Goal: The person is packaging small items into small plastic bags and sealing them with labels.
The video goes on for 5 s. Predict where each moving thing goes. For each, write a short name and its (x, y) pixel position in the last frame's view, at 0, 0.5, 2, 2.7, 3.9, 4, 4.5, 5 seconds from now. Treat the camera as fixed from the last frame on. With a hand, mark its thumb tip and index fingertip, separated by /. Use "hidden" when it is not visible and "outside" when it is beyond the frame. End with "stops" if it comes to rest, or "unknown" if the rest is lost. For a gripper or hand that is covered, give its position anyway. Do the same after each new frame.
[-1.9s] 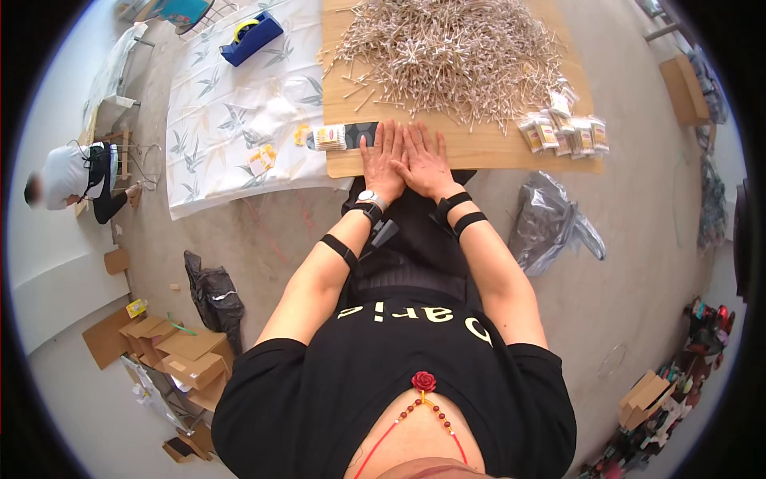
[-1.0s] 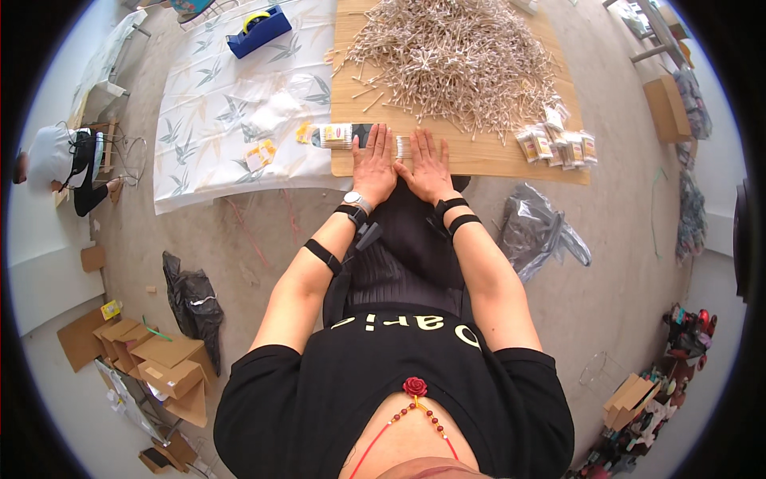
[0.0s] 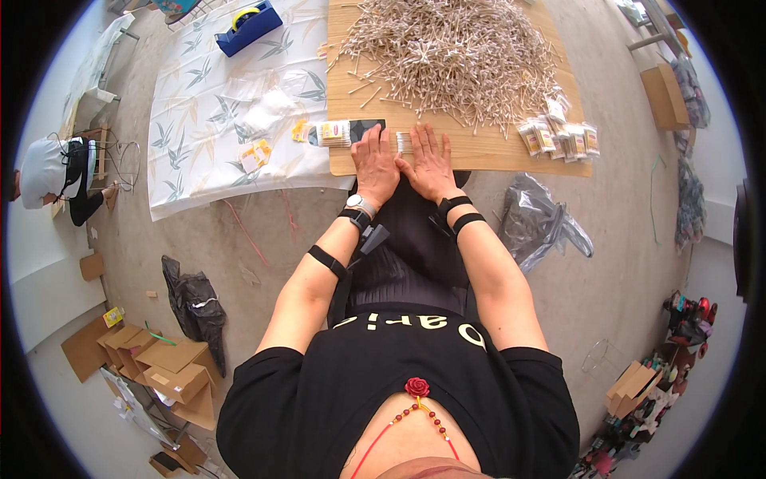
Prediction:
bunch of cotton swabs: (405, 143) (405, 143) (349, 131) (349, 134) (343, 133) stops
left hand: (398, 155)/(390, 136) (404, 155)/(396, 127) (347, 147)/(329, 120) stops
right hand: (398, 161)/(415, 128) (395, 162)/(412, 128) (345, 151)/(362, 119) (342, 156)/(362, 121) (337, 154)/(353, 121) stops

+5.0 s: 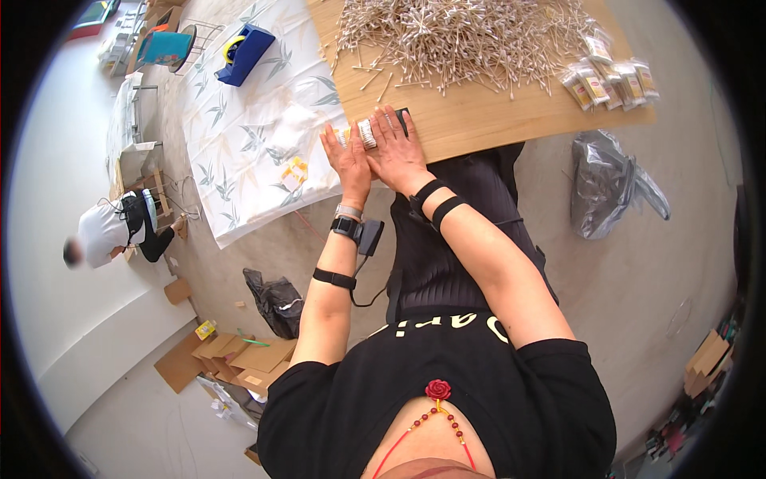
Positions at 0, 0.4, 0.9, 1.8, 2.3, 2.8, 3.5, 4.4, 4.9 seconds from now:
left hand: (361, 142)/(352, 124) (359, 136)/(354, 122) (352, 137)/(349, 121) (351, 140)/(347, 121) (354, 140)/(346, 123) (361, 139)/(342, 122) (363, 138)/(355, 139) (362, 131)/(349, 135) (368, 129)/(357, 135)

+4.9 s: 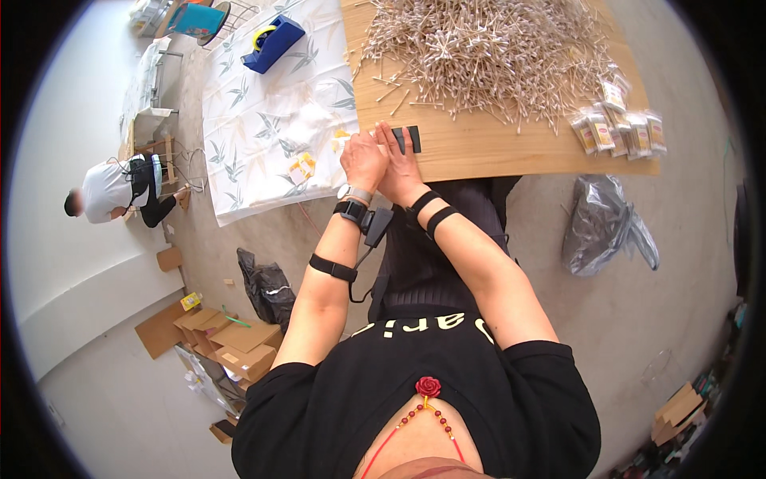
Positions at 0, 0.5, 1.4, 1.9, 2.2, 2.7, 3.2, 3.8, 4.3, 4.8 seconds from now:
left hand: (380, 139)/(369, 142) (374, 144)/(367, 143) (374, 152)/(367, 153) (375, 152)/(369, 152) (375, 150)/(370, 149) (330, 145)/(324, 142) (343, 133)/(351, 127) stops
right hand: (367, 170)/(375, 135) (370, 170)/(371, 137) (378, 149)/(365, 134) (375, 146)/(364, 133) (373, 144)/(363, 132) (386, 141)/(387, 137) (376, 132)/(389, 132) (386, 134)/(393, 127) stops

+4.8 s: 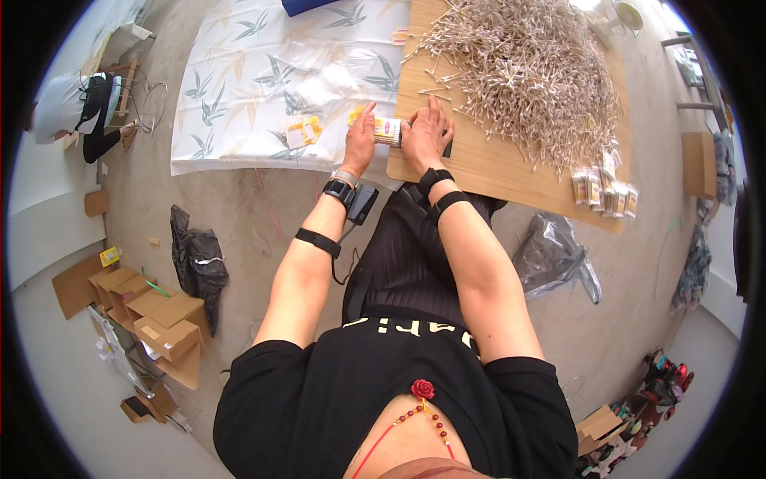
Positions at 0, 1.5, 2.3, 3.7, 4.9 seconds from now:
small labeled plastic bag of cotton swabs: (385, 131) (387, 133) (384, 135) (384, 139) (329, 144)
left hand: (370, 114)/(374, 104) (371, 118)/(375, 105) (369, 121)/(372, 108) (368, 124)/(369, 112) (318, 149)/(315, 130)
right hand: (402, 126)/(412, 120) (400, 139)/(414, 112) (400, 130)/(416, 105) (400, 130)/(408, 103) (361, 122)/(360, 117)

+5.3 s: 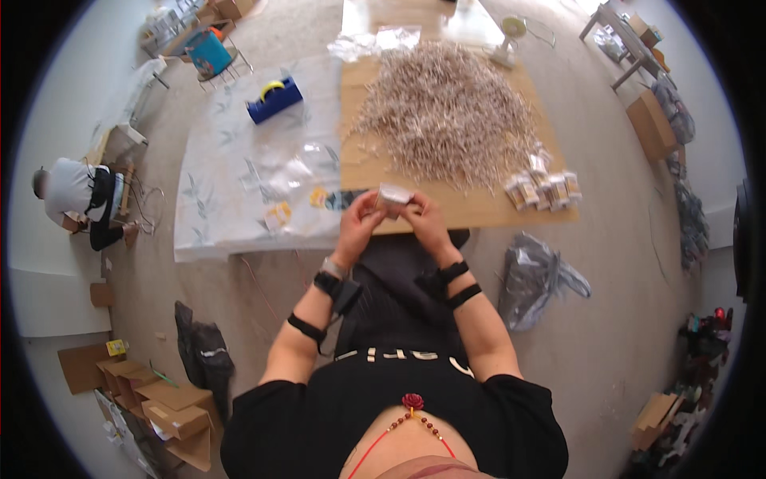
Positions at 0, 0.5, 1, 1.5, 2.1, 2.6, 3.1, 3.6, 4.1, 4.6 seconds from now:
small labeled plastic bag of cotton swabs: (394, 199) (427, 210) (426, 208) (427, 211) (427, 213) (427, 212) (424, 214) (425, 212) (427, 212) (427, 206)
left hand: (381, 213)/(377, 194) (418, 214)/(418, 202) (420, 210)/(422, 198) (422, 211)/(424, 201) (422, 205)/(423, 204) (423, 205)/(422, 205) (421, 208)/(421, 208) (422, 204)/(422, 204) (423, 202)/(421, 201) (426, 199)/(424, 200)
right hand: (394, 209)/(393, 200) (429, 218)/(429, 208) (428, 211)/(426, 199) (431, 213)/(430, 200) (435, 207)/(431, 200) (431, 204)/(428, 203) (429, 209)/(425, 208) (431, 206)/(426, 203) stops

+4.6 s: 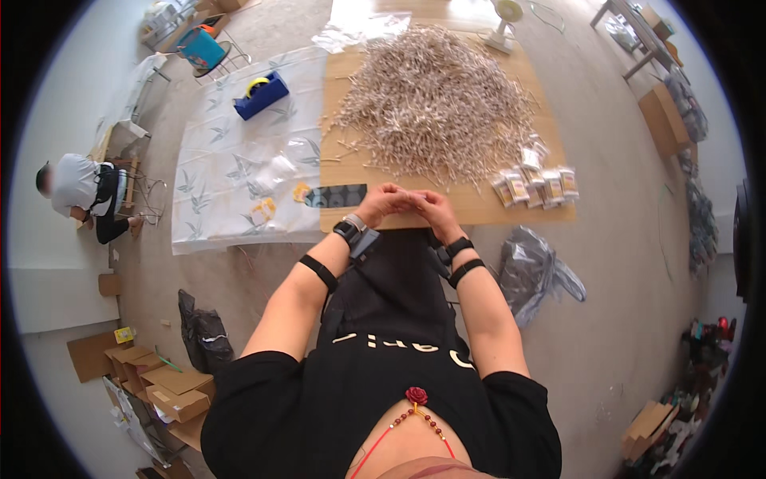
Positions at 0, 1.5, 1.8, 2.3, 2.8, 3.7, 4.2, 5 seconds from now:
small labeled plastic bag of cotton swabs: (407, 201) (421, 257) (419, 264) (419, 262) (418, 263) (417, 266) (418, 267) (413, 274)
left hand: (404, 194)/(404, 195) (407, 250)/(410, 243) (402, 246)/(406, 240) (403, 248)/(406, 243) (408, 250)/(410, 242) (412, 256)/(413, 250) (412, 257)/(412, 253) (405, 252)/(402, 253)
right hand: (412, 197)/(406, 195) (428, 257)/(429, 245) (428, 259)/(428, 247) (434, 252)/(430, 245) (432, 252)/(430, 245) (429, 259)/(426, 253) stops

